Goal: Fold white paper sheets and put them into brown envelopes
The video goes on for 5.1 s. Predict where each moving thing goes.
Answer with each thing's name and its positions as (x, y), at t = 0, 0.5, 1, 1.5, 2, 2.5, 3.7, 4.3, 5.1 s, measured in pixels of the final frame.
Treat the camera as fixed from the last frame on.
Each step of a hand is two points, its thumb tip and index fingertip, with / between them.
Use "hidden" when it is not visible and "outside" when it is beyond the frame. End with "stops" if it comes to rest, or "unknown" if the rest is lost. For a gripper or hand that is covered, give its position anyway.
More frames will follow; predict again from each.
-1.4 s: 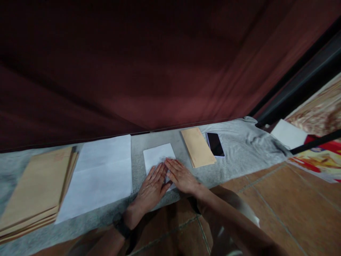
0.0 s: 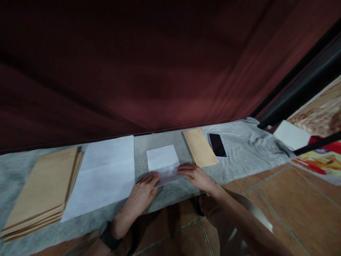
left hand: (154, 186)/(161, 179) (154, 174)/(153, 176) (150, 165)/(148, 172) (151, 163)/(149, 167) (151, 163)/(148, 165) (150, 163)/(147, 162) (157, 169)/(151, 158) stops
right hand: (184, 175)/(176, 174) (179, 167)/(180, 173) (176, 160)/(179, 164) (177, 159)/(179, 161) (164, 168)/(161, 159) (162, 171)/(162, 159) (178, 164)/(179, 154) (171, 169)/(173, 157) (166, 176)/(163, 164)

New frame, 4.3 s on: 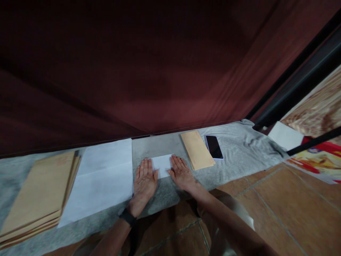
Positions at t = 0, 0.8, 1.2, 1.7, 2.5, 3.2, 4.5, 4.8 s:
left hand: (156, 172)/(150, 161) (155, 172)/(151, 160) (171, 172)/(166, 160) (160, 176)/(154, 163) (157, 177)/(152, 165) (156, 180)/(154, 169) (150, 163)/(149, 156) (162, 169)/(160, 158)
right hand: (169, 171)/(171, 159) (164, 178)/(161, 166) (167, 178)/(162, 166) (172, 174)/(172, 161) (164, 178)/(160, 166) (169, 173)/(171, 160) (172, 167)/(175, 168) (172, 169)/(174, 170)

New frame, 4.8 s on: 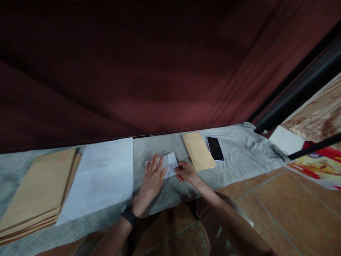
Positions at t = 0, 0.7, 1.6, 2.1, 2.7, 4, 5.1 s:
left hand: (163, 169)/(162, 158) (159, 175)/(159, 162) (153, 177)/(149, 164) (170, 189)/(170, 174) (173, 200)/(162, 177) (161, 184)/(158, 168) (158, 174)/(150, 161)
right hand: (173, 170)/(175, 171) (161, 173)/(161, 162) (175, 168)/(175, 156) (163, 179)/(160, 167) (173, 179)/(172, 165) (164, 176)/(160, 166) (175, 164)/(176, 157)

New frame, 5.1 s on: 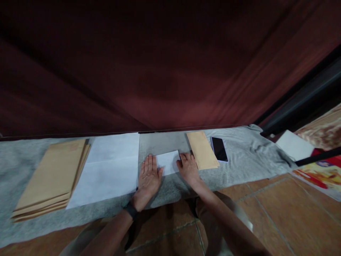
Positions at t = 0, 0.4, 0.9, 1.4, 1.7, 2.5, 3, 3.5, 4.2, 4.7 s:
folded white paper sheet: (167, 163) (168, 164) (172, 150) (164, 163) (163, 163) (166, 165) (166, 165) (167, 167) (173, 159) (168, 166)
left hand: (161, 169)/(155, 157) (162, 167)/(154, 157) (168, 163)/(168, 159) (157, 161)/(156, 155) (155, 163)/(153, 151) (161, 170)/(153, 159) (154, 169)/(152, 157) (158, 165)/(153, 153) (165, 164)/(162, 156) (157, 162)/(158, 154)
right hand: (179, 161)/(179, 155) (177, 159)/(177, 160) (167, 170)/(163, 165) (167, 167)/(163, 159) (164, 172)/(162, 162) (175, 168)/(176, 157) (181, 167)/(179, 155) (162, 184)/(166, 163) (178, 156)/(176, 154) (179, 165)/(180, 167)

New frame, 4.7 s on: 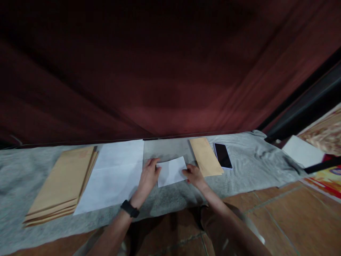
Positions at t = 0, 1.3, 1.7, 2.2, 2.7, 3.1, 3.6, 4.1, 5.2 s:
folded white paper sheet: (172, 172) (170, 175) (173, 174) (177, 174) (178, 179) stops
brown envelope: (63, 178) (63, 178) (64, 174) (94, 161) (122, 149) (159, 157) (157, 172) (155, 173) (157, 175)
left hand: (161, 168)/(162, 160) (113, 163)/(97, 157) (73, 185)/(49, 188) unknown
right hand: (182, 172)/(183, 173) (184, 174)/(186, 178) (185, 173)/(185, 175) (187, 173)/(187, 172) (179, 171)/(177, 167) (177, 168)/(174, 169) (179, 168)/(177, 169) (177, 171)/(175, 167) (180, 167)/(177, 164)

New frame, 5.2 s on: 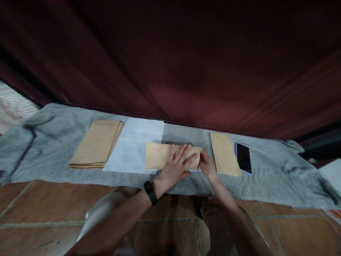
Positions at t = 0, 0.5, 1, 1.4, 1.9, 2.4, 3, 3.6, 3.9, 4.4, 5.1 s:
folded white paper sheet: (203, 167) (203, 167) (203, 167) (203, 167) (203, 167) (196, 160) (206, 157) (213, 152) (212, 154) (208, 153) (209, 154)
brown envelope: (173, 157) (173, 156) (174, 155) (175, 161) (172, 160) (163, 152) (162, 153) (162, 153) (163, 152) (175, 155) (176, 154)
left hand: (189, 173)/(197, 155) (182, 168)/(186, 145) (181, 167)/(185, 145) (180, 173)/(187, 150) (177, 169)/(186, 148) (168, 160)/(173, 138) (167, 162)/(171, 140) (168, 161)/(171, 139) (168, 161)/(173, 139) (177, 166)/(184, 143) (178, 165)/(186, 145)
right hand: (197, 157)/(194, 152) (198, 157)/(196, 155) (200, 157)/(198, 153) (194, 166)/(191, 166) (198, 157)/(195, 157) (195, 161)/(203, 156) (208, 156)/(208, 154) (211, 153)/(210, 156) (209, 156)/(210, 160) (193, 156)/(191, 161) (193, 157)/(193, 158)

